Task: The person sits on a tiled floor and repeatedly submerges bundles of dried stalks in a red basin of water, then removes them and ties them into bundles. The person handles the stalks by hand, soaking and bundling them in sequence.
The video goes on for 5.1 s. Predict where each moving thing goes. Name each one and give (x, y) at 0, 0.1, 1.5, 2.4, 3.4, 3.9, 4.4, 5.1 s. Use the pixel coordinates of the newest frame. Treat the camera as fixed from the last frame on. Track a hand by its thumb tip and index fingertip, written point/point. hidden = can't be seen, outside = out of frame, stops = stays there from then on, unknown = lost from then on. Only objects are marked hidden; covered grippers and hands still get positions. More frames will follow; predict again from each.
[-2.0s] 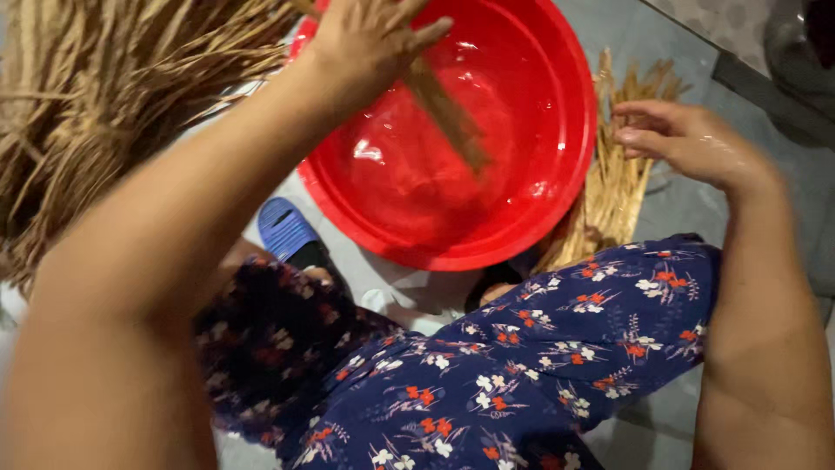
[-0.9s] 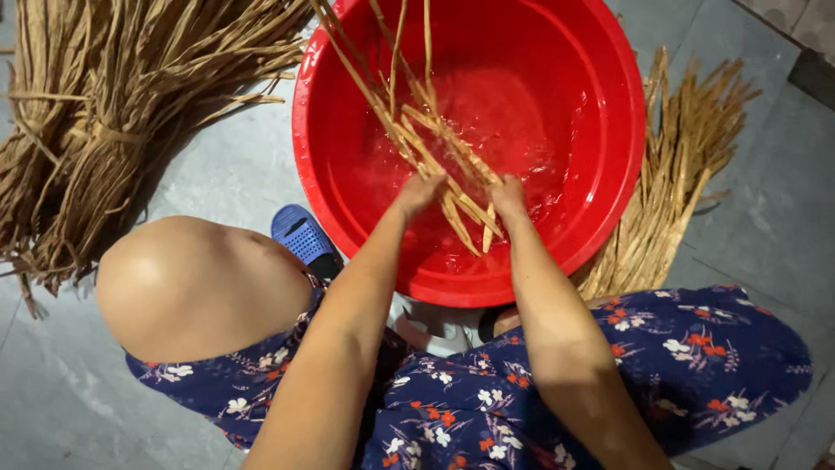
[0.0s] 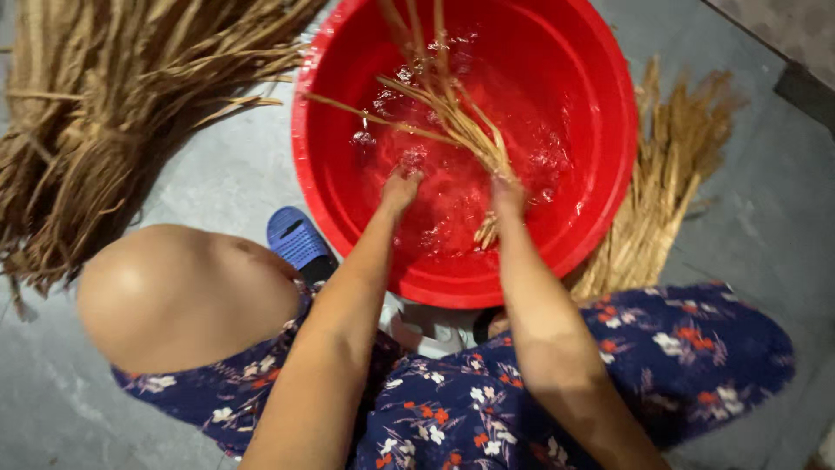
small bunch of dried stalks: (459, 120) (462, 108) (454, 117) (441, 135) (360, 77) (450, 97) (432, 103) (453, 201)
left hand: (429, 167)/(410, 165) (444, 177)/(425, 174) (412, 188)/(402, 188) (415, 235)/(396, 231) (371, 112)/(360, 122) (443, 152)/(452, 137) (413, 160)/(408, 162) (402, 242)/(391, 222)
right hand: (492, 179)/(486, 181) (459, 186)/(453, 187) (419, 128)/(409, 127) (418, 149)/(417, 145) (451, 137)/(437, 148) (521, 100)/(511, 87) (417, 139)/(409, 137) (568, 151)/(552, 136)

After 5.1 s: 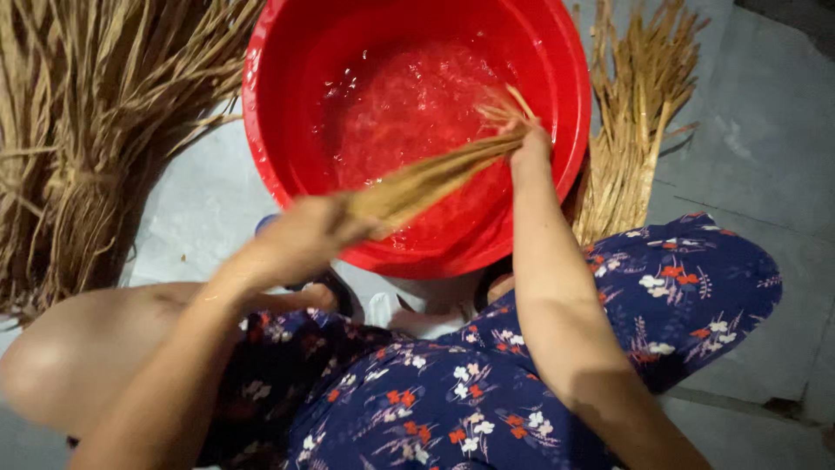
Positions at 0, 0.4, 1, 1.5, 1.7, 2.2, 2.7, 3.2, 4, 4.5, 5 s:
small bunch of dried stalks: (431, 176) (375, 101) (322, 73) (449, 187) (407, 140) (446, 154) (437, 121) (402, 132) (432, 99) (435, 97) (423, 78)
left hand: (378, 222)/(367, 206) (383, 186)/(366, 194) (331, 137)/(324, 131) (408, 245)/(392, 237) (341, 182)/(341, 180) (424, 238)/(409, 239) (387, 167)/(380, 154) (349, 162)/(339, 160) (430, 156)/(427, 170) (439, 144)/(451, 149) (420, 131)/(422, 138)
right hand: (540, 106)/(522, 94) (353, 133)/(338, 130) (440, 95)/(436, 109) (462, 108)/(457, 105) (507, 87)/(495, 89) (434, 132)/(438, 133) (464, 145)/(473, 144) (450, 151)/(479, 139) (425, 127)/(419, 130) (431, 131)/(435, 135) (414, 140)/(409, 142)

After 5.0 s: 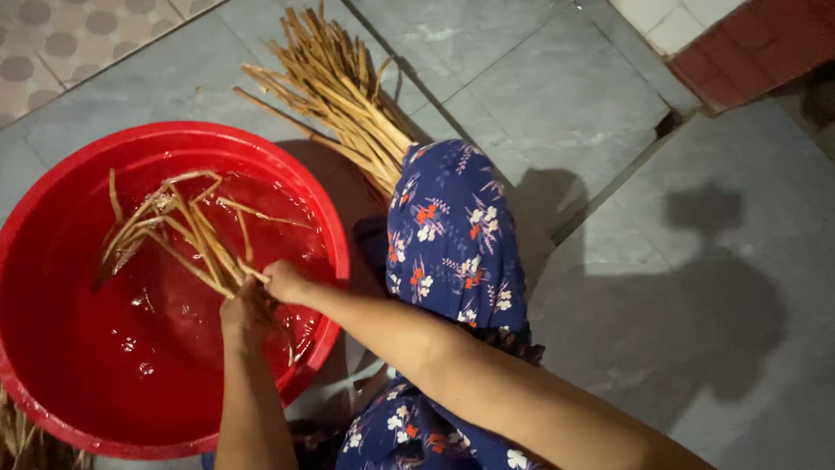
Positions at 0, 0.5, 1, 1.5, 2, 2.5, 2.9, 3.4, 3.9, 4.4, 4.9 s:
small bunch of dried stalks: (202, 238) (211, 244) (219, 243) (157, 259) (227, 262) (213, 263) (221, 256) (193, 326) (283, 281) (177, 303) (229, 288)
left hand: (248, 267)/(257, 267) (258, 265)/(269, 263) (270, 269)/(286, 271) (207, 274)/(214, 275) (284, 332)/(281, 339) (291, 309)/(298, 325) (268, 303)/(273, 312) (168, 437)/(182, 425) (301, 357)/(310, 374) (241, 333)/(254, 333) (211, 391)/(229, 367)
right hand: (249, 279)/(248, 283) (251, 258)/(249, 256) (257, 259)/(256, 266) (248, 254)/(245, 254) (258, 270)/(261, 271) (265, 272)/(277, 275) (213, 307)/(216, 312) (239, 219)/(218, 249) (248, 225)/(246, 222) (169, 344)/(173, 342) (276, 170)/(269, 192)

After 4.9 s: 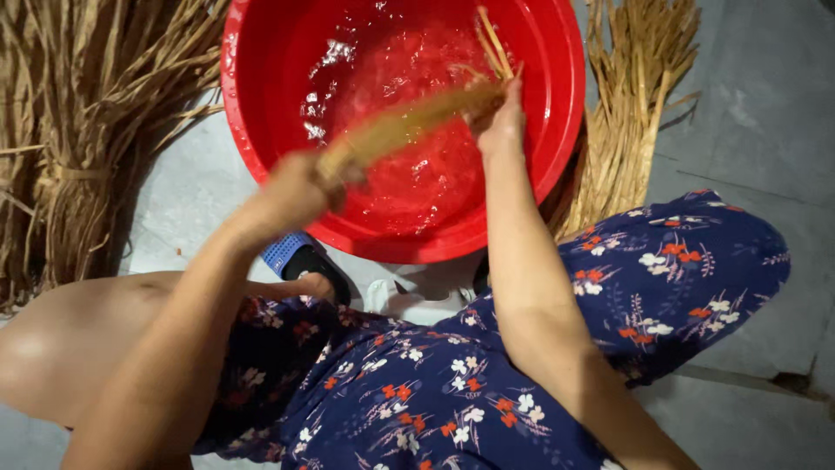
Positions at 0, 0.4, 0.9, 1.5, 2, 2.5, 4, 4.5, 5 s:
small bunch of dried stalks: (411, 120) (377, 106) (377, 73) (397, 113) (407, 101) (396, 92) (547, 33) (544, 43) (633, 130)
left hand: (342, 178)/(362, 175) (389, 215)/(381, 220) (335, 135)/(343, 126) (351, 167)/(352, 173) (379, 159)/(379, 167) (380, 175)/(374, 178) outside (552, 99)/(561, 106) (512, 132)/(516, 125)
right hand: (528, 75)/(500, 83) (359, 132)/(352, 144) (441, 75)/(428, 97) (501, 63)/(456, 70) (475, 85)/(467, 98) (395, 159)/(415, 143) (542, 62)/(532, 61) (515, 70)/(518, 64) (608, 50)/(619, 39)

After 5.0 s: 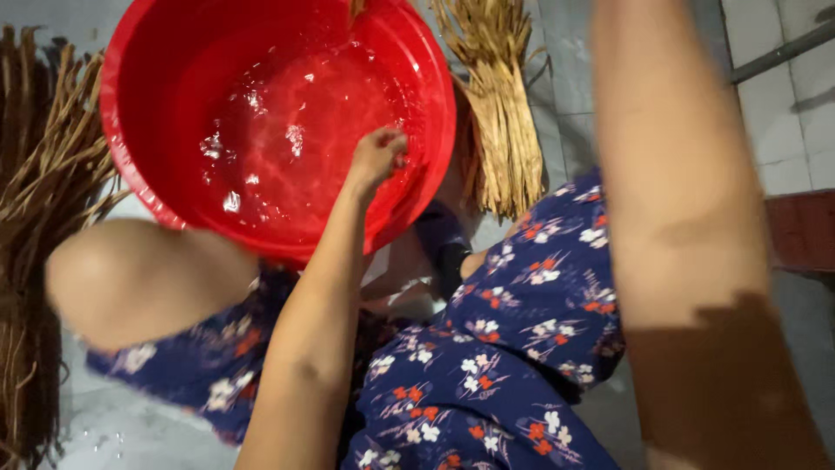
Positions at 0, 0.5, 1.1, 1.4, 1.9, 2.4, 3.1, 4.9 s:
small bunch of dried stalks: (506, 94) (587, 131) (528, 129) hidden hidden hidden hidden hidden
left hand: (410, 132)/(411, 126) (445, 199)/(429, 173) (399, 304)/(391, 262) (394, 304)/(386, 259) (382, 300)/(379, 250) (370, 297)/(369, 240) (430, 226)/(418, 156) (616, 22)/(603, 27)
right hand: (453, 33)/(460, 24) (554, 112)/(577, 95) (517, 188)/(540, 163) (500, 198)/(551, 170) (474, 218)/(532, 182) (479, 215)/(537, 179) (510, 158)/(571, 119) (597, 46)/(589, 55)

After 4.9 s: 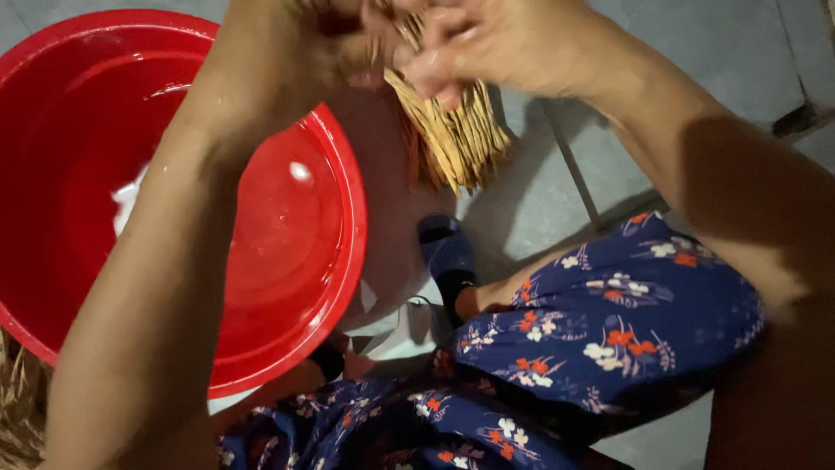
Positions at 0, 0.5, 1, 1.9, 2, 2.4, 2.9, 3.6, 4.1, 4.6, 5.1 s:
loose bundle of golden stalks: (446, 111) (446, 111) (446, 111) (446, 111) (446, 111) (446, 111) (446, 111) (470, 35) (465, 46) (463, 49) (459, 66)
single long dried stalk: hidden hidden hidden (453, 57) (452, 58) (462, 57) (589, 67) (542, 60) (540, 69) (541, 70) (541, 85)
left hand: (409, 38)/(402, 42) (156, 136)/(141, 125) (223, 104)/(235, 97) (447, 113)/(408, 117) (460, 120)/(415, 114) (464, 126)/(430, 127) (461, 125)/(431, 123) (460, 126)/(458, 128) (448, 127)/(457, 137) (429, 129)/(446, 138) (412, 137)/(448, 128)
right hand: (410, 62)/(414, 65) outside (536, 46)/(541, 14) (473, 109)/(474, 98) (467, 113)/(475, 102) (481, 98)/(484, 95) outside (497, 130)/(489, 132) (496, 129)/(484, 139) (492, 141)/(480, 155) (496, 144)/(484, 161)

